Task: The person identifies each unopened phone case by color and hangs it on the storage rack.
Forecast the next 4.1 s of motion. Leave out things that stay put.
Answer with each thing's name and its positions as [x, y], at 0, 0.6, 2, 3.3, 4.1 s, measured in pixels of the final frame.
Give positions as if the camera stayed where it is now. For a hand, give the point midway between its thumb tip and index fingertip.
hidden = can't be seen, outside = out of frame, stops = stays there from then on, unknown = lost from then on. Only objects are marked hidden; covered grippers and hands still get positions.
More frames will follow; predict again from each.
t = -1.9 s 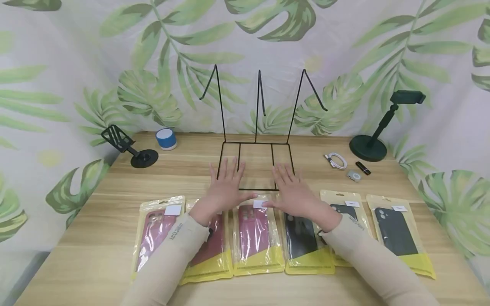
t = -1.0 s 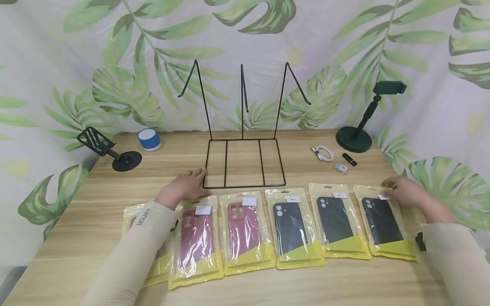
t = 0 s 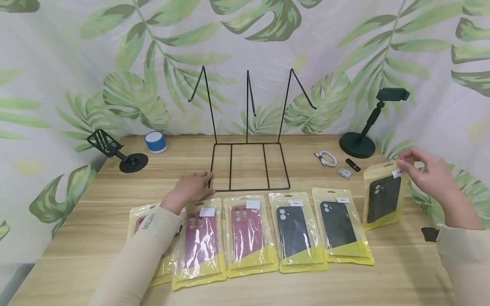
black phone case in yellow pouch: [384, 196] [324, 157] [289, 116] [284, 101] [284, 101]
right hand: [386, 161] [335, 121] [298, 85] [306, 124] [331, 191]

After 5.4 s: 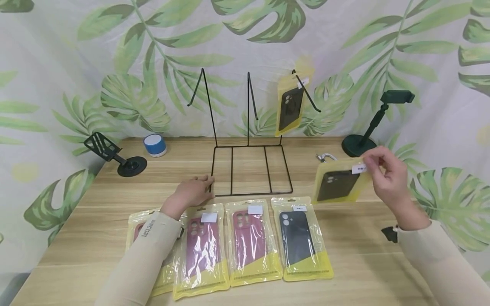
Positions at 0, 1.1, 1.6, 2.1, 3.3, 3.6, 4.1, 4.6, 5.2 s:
black phone case in yellow pouch: [339, 183] [301, 135] [293, 120] [290, 110] stops
black phone case in yellow pouch: [299, 237] [299, 237] [299, 237] [299, 237] [299, 237] [299, 237] [298, 237] [302, 197] [309, 147]
right hand: [353, 155] [313, 101] [304, 90] [300, 81] [289, 185] [289, 201] [293, 202] [306, 166] [323, 119]

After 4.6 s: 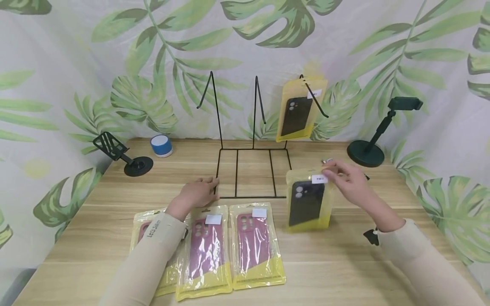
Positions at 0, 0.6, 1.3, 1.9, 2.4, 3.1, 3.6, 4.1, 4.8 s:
black phone case in yellow pouch: [308, 201] [317, 151] [308, 135] [301, 118] stops
right hand: [312, 170] [331, 124] [315, 108] [309, 96] [314, 96] [282, 187] stops

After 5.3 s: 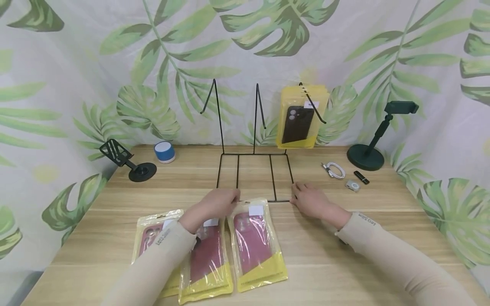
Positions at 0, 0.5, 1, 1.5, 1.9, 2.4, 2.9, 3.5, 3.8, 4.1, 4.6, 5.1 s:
pink phone case in yellow pouch: [255, 242] [237, 185] [214, 150] [211, 145] [210, 139] [209, 123] [210, 115] stops
left hand: [227, 203] [207, 158] [180, 117] [184, 111] [185, 109] [190, 99] [194, 91] [180, 87] [171, 123] [190, 183] [184, 216] [182, 218]

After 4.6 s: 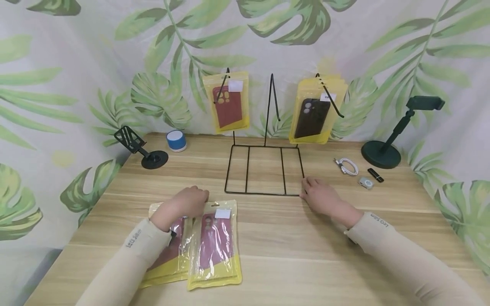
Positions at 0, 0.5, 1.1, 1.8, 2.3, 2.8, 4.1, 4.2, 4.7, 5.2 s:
pink phone case in yellow pouch: [215, 243] [214, 243] [225, 203] [220, 150] [221, 143] [224, 127] [229, 112] [229, 112] [224, 108] [230, 110]
left hand: [194, 206] [192, 208] [201, 172] [193, 112] [195, 105] [199, 95] [204, 83] [204, 82] [200, 84] [191, 112]

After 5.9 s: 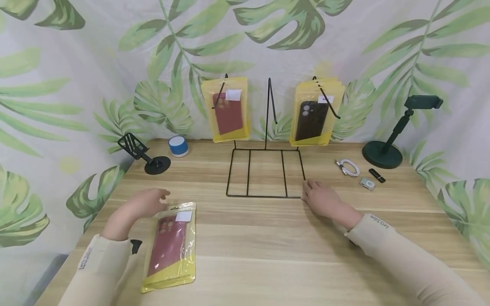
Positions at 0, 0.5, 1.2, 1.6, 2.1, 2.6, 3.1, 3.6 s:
pink phone case in yellow pouch: [169, 245] [171, 247] [180, 225] [195, 198] [212, 169] [215, 149] [220, 140] [223, 124]
left hand: [162, 200] [152, 213] [161, 188] [168, 171] [182, 133] [191, 114] [198, 107] [202, 97]

